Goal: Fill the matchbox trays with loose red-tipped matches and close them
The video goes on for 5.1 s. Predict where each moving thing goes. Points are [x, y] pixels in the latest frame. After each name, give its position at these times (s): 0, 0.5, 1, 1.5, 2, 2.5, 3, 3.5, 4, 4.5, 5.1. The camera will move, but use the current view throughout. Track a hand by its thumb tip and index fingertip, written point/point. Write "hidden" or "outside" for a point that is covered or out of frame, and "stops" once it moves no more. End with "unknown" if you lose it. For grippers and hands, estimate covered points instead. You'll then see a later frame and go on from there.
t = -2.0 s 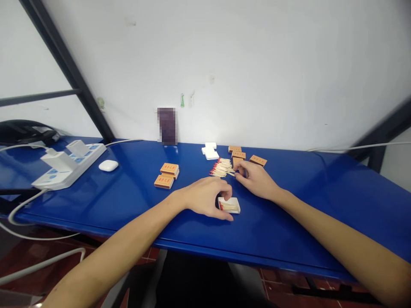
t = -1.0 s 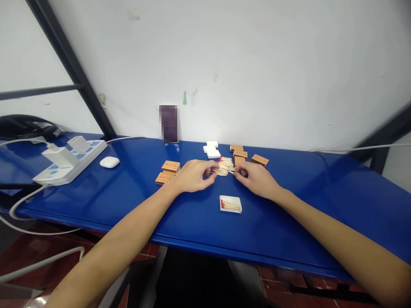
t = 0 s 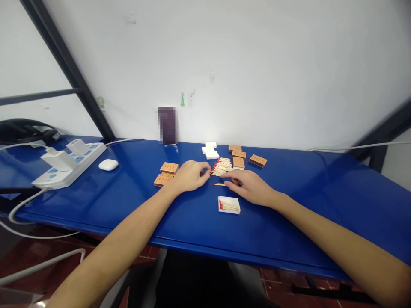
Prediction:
left hand: [209, 171]/[211, 173] [207, 173]/[210, 174] [208, 175]/[212, 174] [208, 176]/[213, 174] [208, 175]/[213, 173] [208, 176]/[213, 174] [209, 177]/[214, 175] [210, 177]/[214, 177] [208, 179]/[212, 182] stops

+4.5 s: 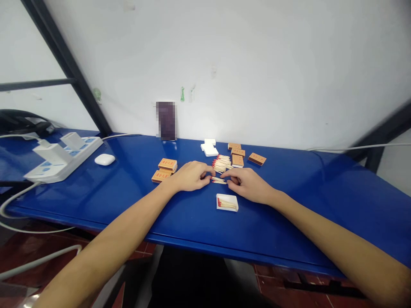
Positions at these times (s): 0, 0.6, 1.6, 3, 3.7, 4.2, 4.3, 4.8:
left hand: [209, 177]/[214, 179] [207, 176]/[212, 179] [207, 178]/[212, 180] [206, 174]/[215, 166] stops
right hand: [230, 182]/[221, 180] [228, 182]/[220, 180] [227, 183]/[220, 181] [227, 180]/[219, 174] stops

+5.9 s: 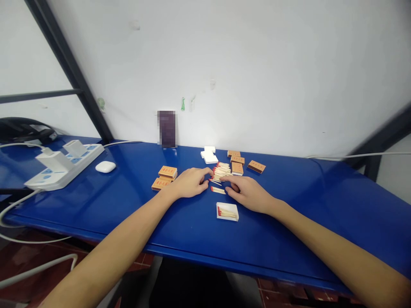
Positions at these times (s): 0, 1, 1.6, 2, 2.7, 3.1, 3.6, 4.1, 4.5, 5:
left hand: [207, 182]/[213, 177] [207, 182]/[214, 179] [207, 182]/[214, 180] [206, 181]/[213, 179] [210, 182]/[209, 181] [210, 182]/[208, 184] [208, 178]/[213, 176] [207, 178]/[212, 178] stops

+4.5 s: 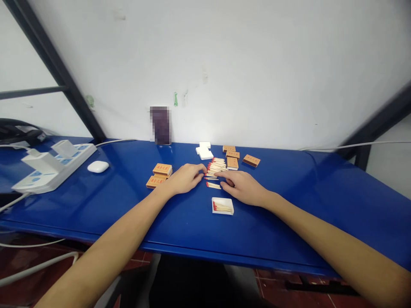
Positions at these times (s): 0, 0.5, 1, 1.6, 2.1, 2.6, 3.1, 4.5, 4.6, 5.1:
left hand: [203, 174]/[207, 175] [202, 176]/[206, 176] [203, 179]/[206, 179] [204, 179]/[206, 179] [207, 178]/[208, 179] [210, 187]/[208, 181] stops

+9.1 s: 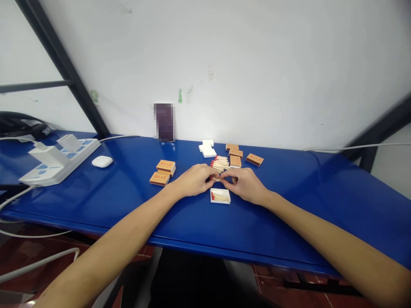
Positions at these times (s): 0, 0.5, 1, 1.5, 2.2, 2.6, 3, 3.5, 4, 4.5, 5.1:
small bunch of red-tipped matches: [216, 180] [217, 179] [217, 179] [218, 179] [220, 191] stops
left hand: [215, 180]/[218, 182] [213, 180]/[215, 184] [214, 179]/[215, 183] [216, 179]/[218, 182] [216, 192]/[218, 195] [215, 193]/[216, 195] [217, 195]/[211, 195] [216, 197]/[217, 191] [217, 198]/[217, 189] stops
right hand: [222, 180]/[219, 181] [222, 180]/[220, 181] [221, 180]/[219, 181] [223, 180]/[222, 181] [225, 193]/[226, 195] [226, 194]/[225, 197] [226, 192]/[227, 197] [228, 194]/[229, 200] [224, 193]/[229, 198] [225, 190]/[221, 193] [226, 191]/[226, 195]

